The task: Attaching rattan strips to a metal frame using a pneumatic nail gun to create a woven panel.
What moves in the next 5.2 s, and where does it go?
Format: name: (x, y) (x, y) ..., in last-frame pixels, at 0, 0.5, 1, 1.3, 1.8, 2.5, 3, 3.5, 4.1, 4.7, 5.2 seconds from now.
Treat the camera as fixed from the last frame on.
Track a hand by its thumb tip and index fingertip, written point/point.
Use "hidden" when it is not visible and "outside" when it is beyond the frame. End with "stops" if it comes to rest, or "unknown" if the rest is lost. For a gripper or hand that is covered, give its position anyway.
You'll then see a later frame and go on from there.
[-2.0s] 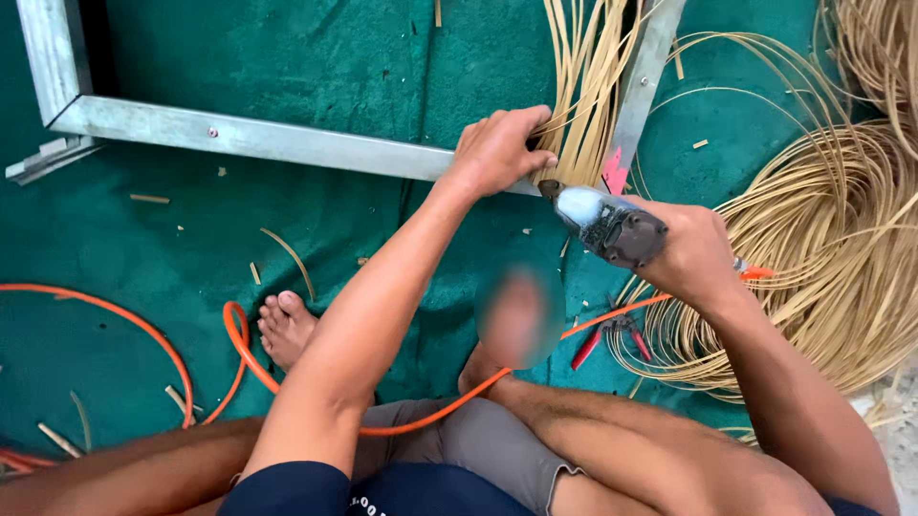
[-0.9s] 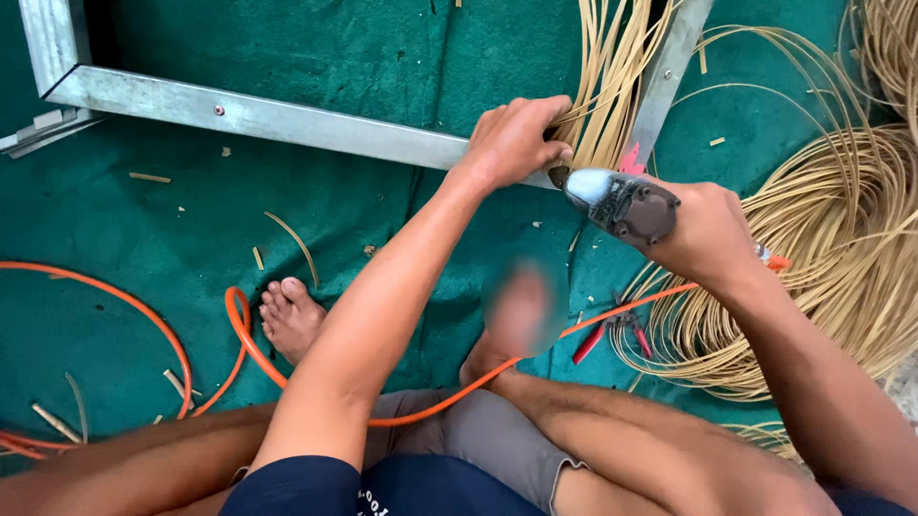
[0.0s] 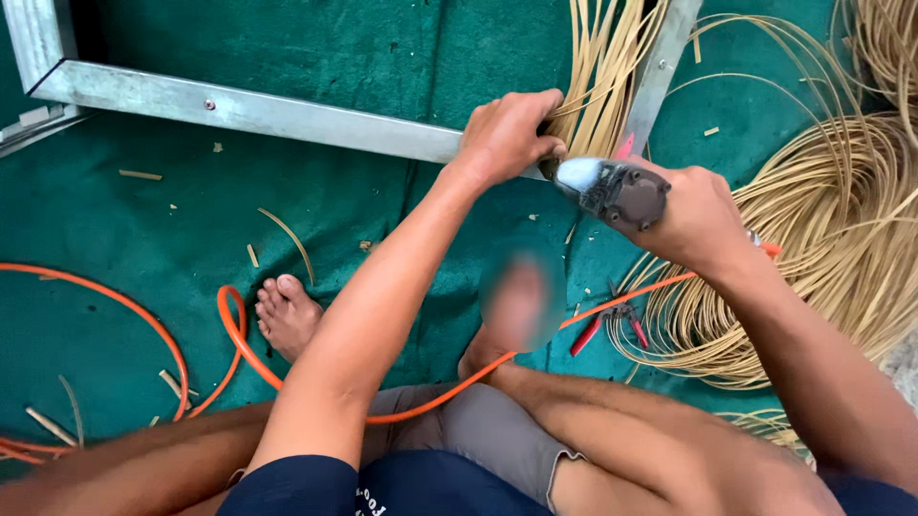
blue and grey pneumatic nail gun: (617, 191) (636, 203) (617, 197) (612, 191) (598, 217) (590, 243) (601, 244) (630, 196) (619, 180) (605, 179) (629, 165)
small bunch of rattan strips: (585, 83) (588, 75) (586, 80) (582, 82) (587, 67) (592, 67) (532, 58) (565, 69) stops
left hand: (561, 149)/(543, 123) (562, 144)/(540, 122) (560, 150)/(538, 124) (564, 146)/(538, 121) (559, 132)/(536, 116) (552, 115)/(556, 115) (549, 116)/(552, 120) (553, 100)/(529, 105) (554, 102)/(533, 102) (555, 104)/(536, 102) (554, 102)/(540, 98)
right hand: (615, 211)/(617, 174) (638, 222)/(639, 192) (622, 217)/(620, 193) (608, 212)/(611, 177) (612, 238)/(602, 191) (608, 265)/(593, 212) (612, 260)/(598, 209) (622, 218)/(626, 188) (606, 207)/(641, 199) (617, 194)/(608, 166) (604, 193)/(645, 182)

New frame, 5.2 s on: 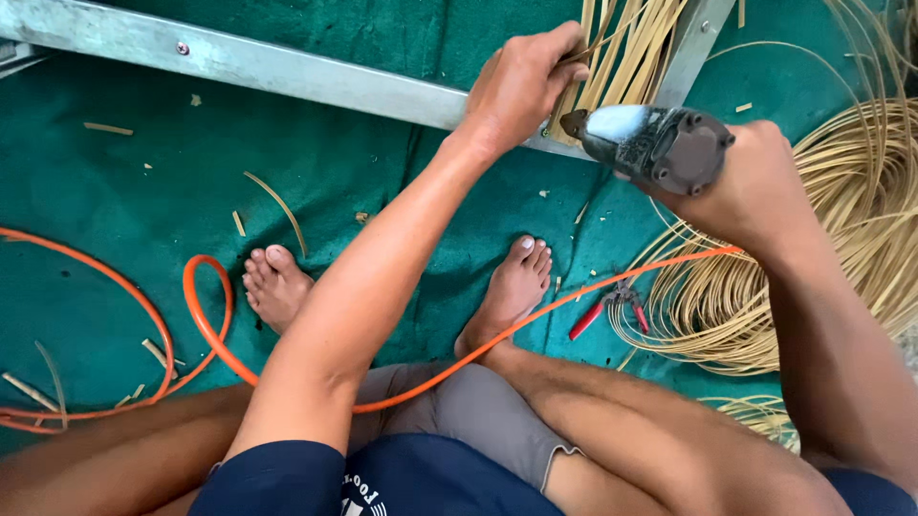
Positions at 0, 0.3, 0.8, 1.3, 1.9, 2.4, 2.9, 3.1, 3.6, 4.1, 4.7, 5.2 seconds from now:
blue and grey pneumatic nail gun: (661, 146) (645, 150) (616, 157) (669, 184) (659, 184) (653, 190) (657, 174) (651, 159) (634, 146) (614, 152) (551, 234) (536, 246)
small bunch of rattan strips: (600, 39) (599, 43) (593, 40) (600, 47) (586, 44) (581, 43) (586, 44) (584, 45) (586, 43) (587, 36) outside outside
left hand: (584, 69)/(569, 65) (582, 70)/(566, 68) (585, 74)/(566, 71) (552, 93)/(561, 97) (562, 114)/(571, 112) (573, 94)/(586, 85) (556, 89)/(560, 85) (562, 92)/(563, 88) (561, 91)/(557, 85) (564, 93)/(554, 87) (577, 83)/(560, 57) (574, 91)/(560, 59)
right hand: (631, 176)/(677, 167) (630, 178)/(673, 171) (634, 172)/(651, 149) (635, 215)/(666, 184) (634, 212)/(654, 170) (646, 212)/(649, 162) (626, 202)/(656, 176) (615, 192)/(660, 178) (604, 181)/(649, 161) (625, 176)/(640, 133) (528, 267)/(521, 234) (504, 279)/(522, 237)

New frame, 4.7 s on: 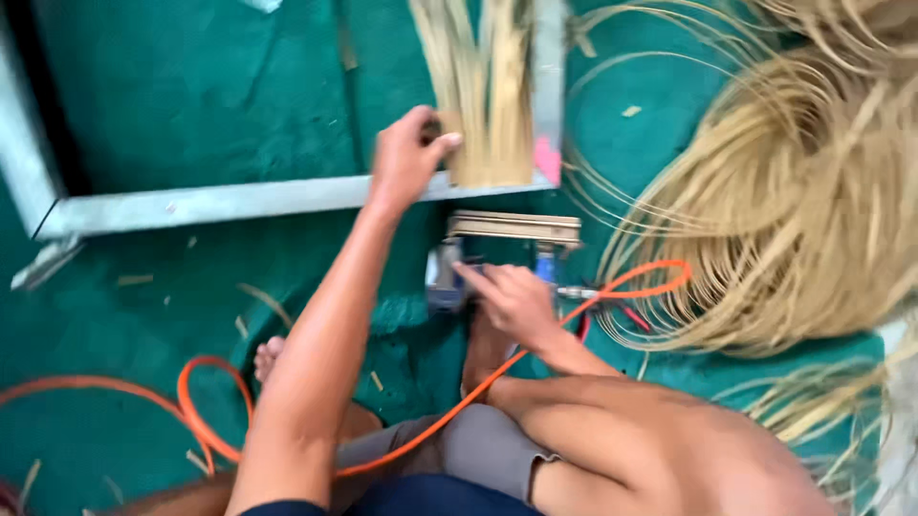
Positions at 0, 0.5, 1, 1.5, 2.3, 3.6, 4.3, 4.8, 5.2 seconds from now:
blue and grey pneumatic nail gun: (495, 262) (482, 276) (485, 286) stops
large bundle of long rattan strips: (818, 394) (818, 394) (818, 394) (818, 394) outside (815, 397) (605, 97) (595, 99) (510, 83)
left hand: (459, 140)/(442, 126) (459, 146)/(442, 127) (483, 151)/(480, 141) (606, 277)/(615, 282) (585, 280)/(596, 286) (695, 405)/(685, 388) (619, 149)/(600, 177) (624, 164)/(607, 186) outside
right hand: (483, 297)/(461, 269) (461, 312)/(458, 270) (602, 331)/(603, 314) (621, 454)/(693, 463) outside (773, 370)/(764, 379) (783, 493)/(754, 478) (542, 294)/(546, 275) (505, 213)/(504, 232)

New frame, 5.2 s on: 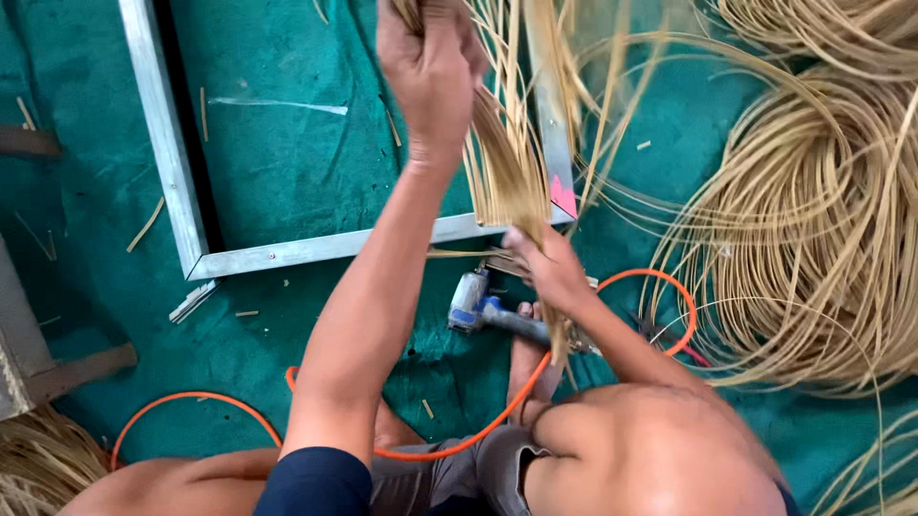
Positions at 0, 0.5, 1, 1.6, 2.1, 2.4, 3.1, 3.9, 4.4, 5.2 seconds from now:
large bundle of long rattan strips: (491, 129) (477, 48) (457, 80) (443, 97) (427, 140) (422, 157) (439, 176) (435, 140) (534, 139) (459, 133)
left hand: outside/(464, 30) (473, 146)/(491, 141) (474, 187)/(482, 199) (495, 150)/(505, 150) (480, 172)/(498, 178) (475, 180)/(492, 183) (509, 196)/(522, 202) (504, 184)/(516, 207) (572, 292)/(566, 267) (466, 79)/(463, 79)
right hand: (509, 234)/(511, 251) (451, 59)/(441, 86) (433, 142)/(415, 152) (535, 249)/(504, 253) (542, 265)/(537, 250) (587, 265)/(590, 237) (616, 248)/(596, 196) (531, 203)/(512, 180) (568, 222)/(555, 212) (544, 303)/(538, 285)

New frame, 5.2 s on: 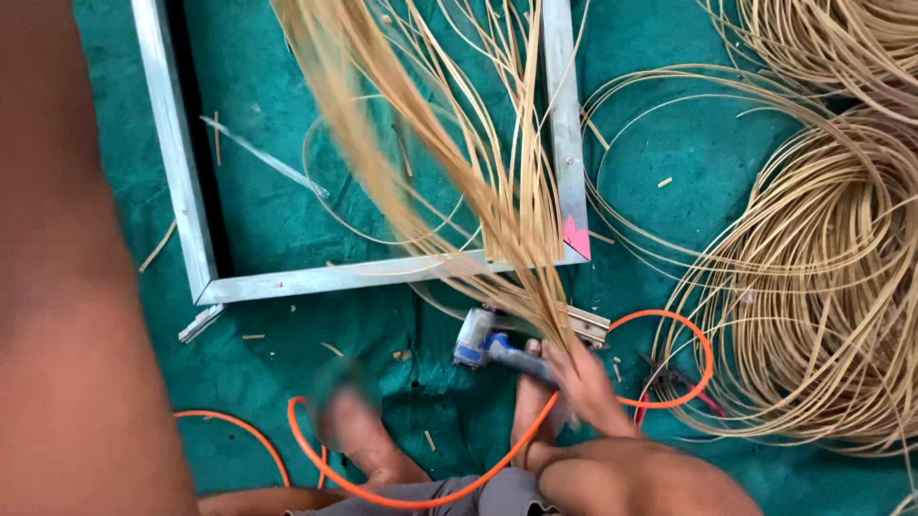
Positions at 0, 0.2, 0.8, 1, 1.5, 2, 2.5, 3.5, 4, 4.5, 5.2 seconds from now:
large bundle of long rattan strips: (466, 186) (471, 144) (387, 164) (443, 165) (412, 187) (412, 198) (458, 207) (461, 227) (459, 221) (466, 220) (456, 217)
left hand: (473, 140)/(471, 136) (431, 200)/(434, 187) (421, 234)/(428, 232) (448, 266)/(440, 258) (448, 230)/(464, 237) (465, 235)/(481, 247) (502, 280)/(504, 272) (496, 307)/(493, 306) (493, 278)/(485, 279) (496, 282)/(488, 293) (482, 273)/(489, 289)
right hand: (549, 352)/(544, 331) (474, 213)/(479, 243) (458, 265)/(454, 238) (471, 234)/(466, 222) (473, 302)/(468, 301) (503, 289)/(492, 270) (496, 304)/(495, 302) (496, 311)/(496, 324) (497, 306)/(490, 302) (500, 302)/(501, 299) (504, 301)/(498, 298)

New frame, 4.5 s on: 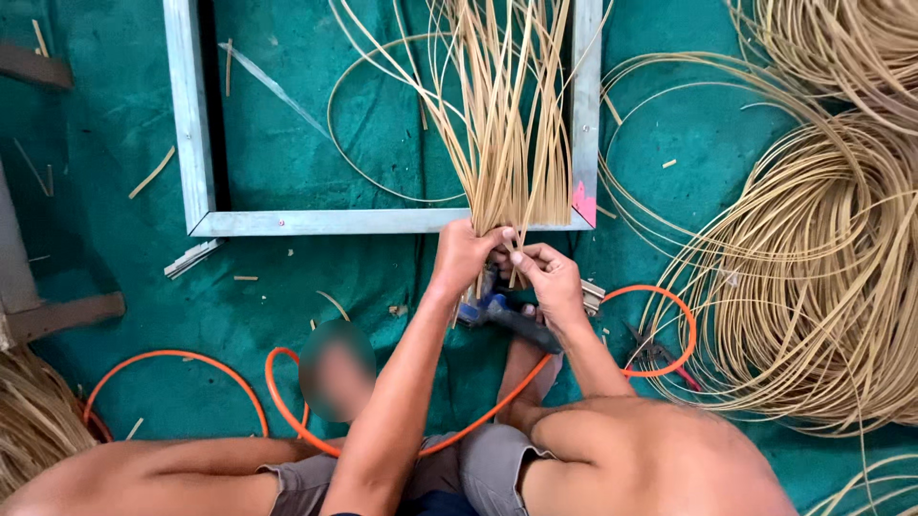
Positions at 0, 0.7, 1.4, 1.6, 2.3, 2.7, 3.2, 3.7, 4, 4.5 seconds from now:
blue and grey pneumatic nail gun: (516, 318) (516, 318) (516, 318) (516, 318) (516, 318) (516, 318) (516, 318) (516, 318) (511, 295) (506, 224)
large bundle of long rattan strips: (491, 165) (480, 162) (479, 169) (488, 168) (499, 173) (500, 176) (502, 174) (477, 134) (491, 126) (490, 131)
left hand: (515, 228)/(505, 239) (501, 219)/(505, 237) (504, 227)/(506, 232) (514, 232)/(510, 239) (527, 246)/(525, 249) (523, 253)/(519, 252) (525, 256)/(516, 256) (488, 205)/(473, 201) stops
right hand: (515, 251)/(515, 248) (517, 252)/(512, 248) (518, 252)/(514, 257) (517, 254)/(517, 256) (524, 274)/(515, 269) (520, 270)/(516, 269) (519, 271)/(517, 272) (489, 335)/(508, 315) (512, 328)/(511, 285) (522, 246)/(561, 232)

